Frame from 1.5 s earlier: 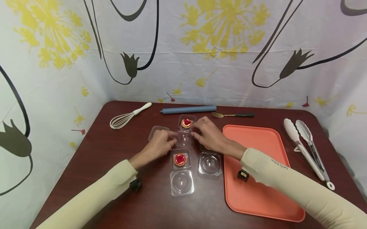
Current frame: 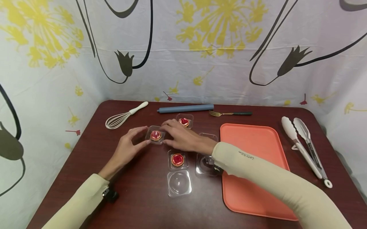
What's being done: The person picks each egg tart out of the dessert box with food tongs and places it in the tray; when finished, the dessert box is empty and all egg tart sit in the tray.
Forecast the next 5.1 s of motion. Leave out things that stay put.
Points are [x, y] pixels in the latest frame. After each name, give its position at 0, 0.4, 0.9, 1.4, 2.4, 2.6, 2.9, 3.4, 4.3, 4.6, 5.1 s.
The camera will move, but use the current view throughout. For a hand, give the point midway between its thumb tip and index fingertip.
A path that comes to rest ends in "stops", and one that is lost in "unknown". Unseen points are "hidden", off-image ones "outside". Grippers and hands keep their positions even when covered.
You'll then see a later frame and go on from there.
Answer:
clear plastic clamshell dessert box: [155, 135] [155, 135] [153, 136] [153, 136] [153, 135] [152, 134] [152, 134] [153, 136] [153, 140] [153, 142] [153, 145]
left hand: [152, 134] [152, 134] [154, 135] [154, 135] [154, 134] [150, 131] [148, 129] [148, 132] [147, 147] [146, 153] [146, 154]
right hand: [165, 135] [160, 135] [158, 138] [158, 138] [158, 133] [157, 132] [157, 133] [160, 137] [161, 144] [162, 143] [163, 146]

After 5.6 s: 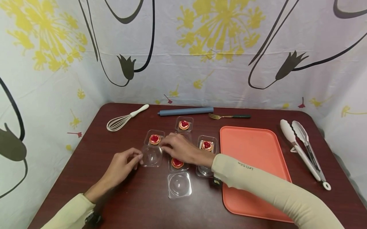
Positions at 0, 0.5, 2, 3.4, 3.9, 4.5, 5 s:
left hand: [146, 156] [147, 158] [152, 134] [156, 137] stops
right hand: [163, 148] [163, 150] [217, 134] [304, 137] [311, 146] [309, 153] [309, 149]

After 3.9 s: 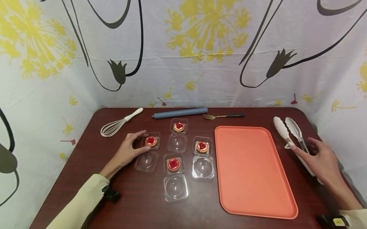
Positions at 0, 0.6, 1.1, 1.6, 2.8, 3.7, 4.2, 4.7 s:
white and steel food tongs: [297, 145] [297, 144] [296, 141] [281, 136] [236, 127] [208, 126] [194, 126] [183, 131]
right hand: [305, 142] [303, 149] [303, 145] [286, 140] [247, 131] [215, 128] [203, 127] [191, 133]

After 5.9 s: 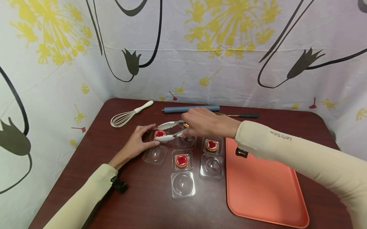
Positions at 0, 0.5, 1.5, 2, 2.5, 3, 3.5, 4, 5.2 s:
egg tart with red topping: [160, 134] [160, 134] [161, 130] [171, 124] [187, 124] [205, 123] [222, 127] [236, 127] [245, 135]
white and steel food tongs: [183, 128] [182, 128] [185, 124] [198, 121] [216, 121] [236, 123] [254, 129] [268, 132] [278, 139]
right hand: [190, 133] [188, 133] [190, 129] [205, 127] [223, 128] [239, 127] [258, 133] [274, 134] [284, 144]

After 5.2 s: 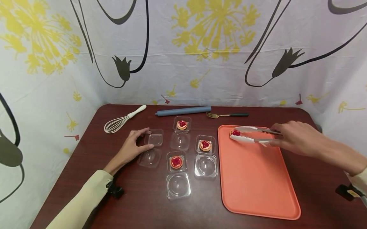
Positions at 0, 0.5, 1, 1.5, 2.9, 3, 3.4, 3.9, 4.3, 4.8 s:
white and steel food tongs: [266, 135] [267, 133] [260, 129] [250, 128] [219, 122] [217, 121] [210, 120] [207, 119] stops
left hand: [155, 136] [154, 136] [154, 131] [167, 123] [182, 123] stops
right hand: [271, 139] [274, 134] [267, 131] [256, 130] [223, 124] [221, 123] [217, 124] [213, 124] [210, 124] [209, 125]

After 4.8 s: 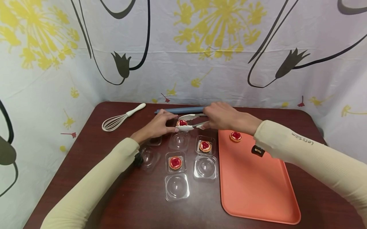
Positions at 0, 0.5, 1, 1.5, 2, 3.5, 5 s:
egg tart with red topping: [182, 124] [182, 123] [187, 118] [198, 118] [216, 120] [254, 135] [256, 138]
white and steel food tongs: [205, 120] [205, 120] [211, 116] [226, 118] [245, 121] [285, 142] [287, 144]
right hand: [210, 126] [210, 125] [218, 123] [232, 124] [250, 125] [292, 145] [294, 148]

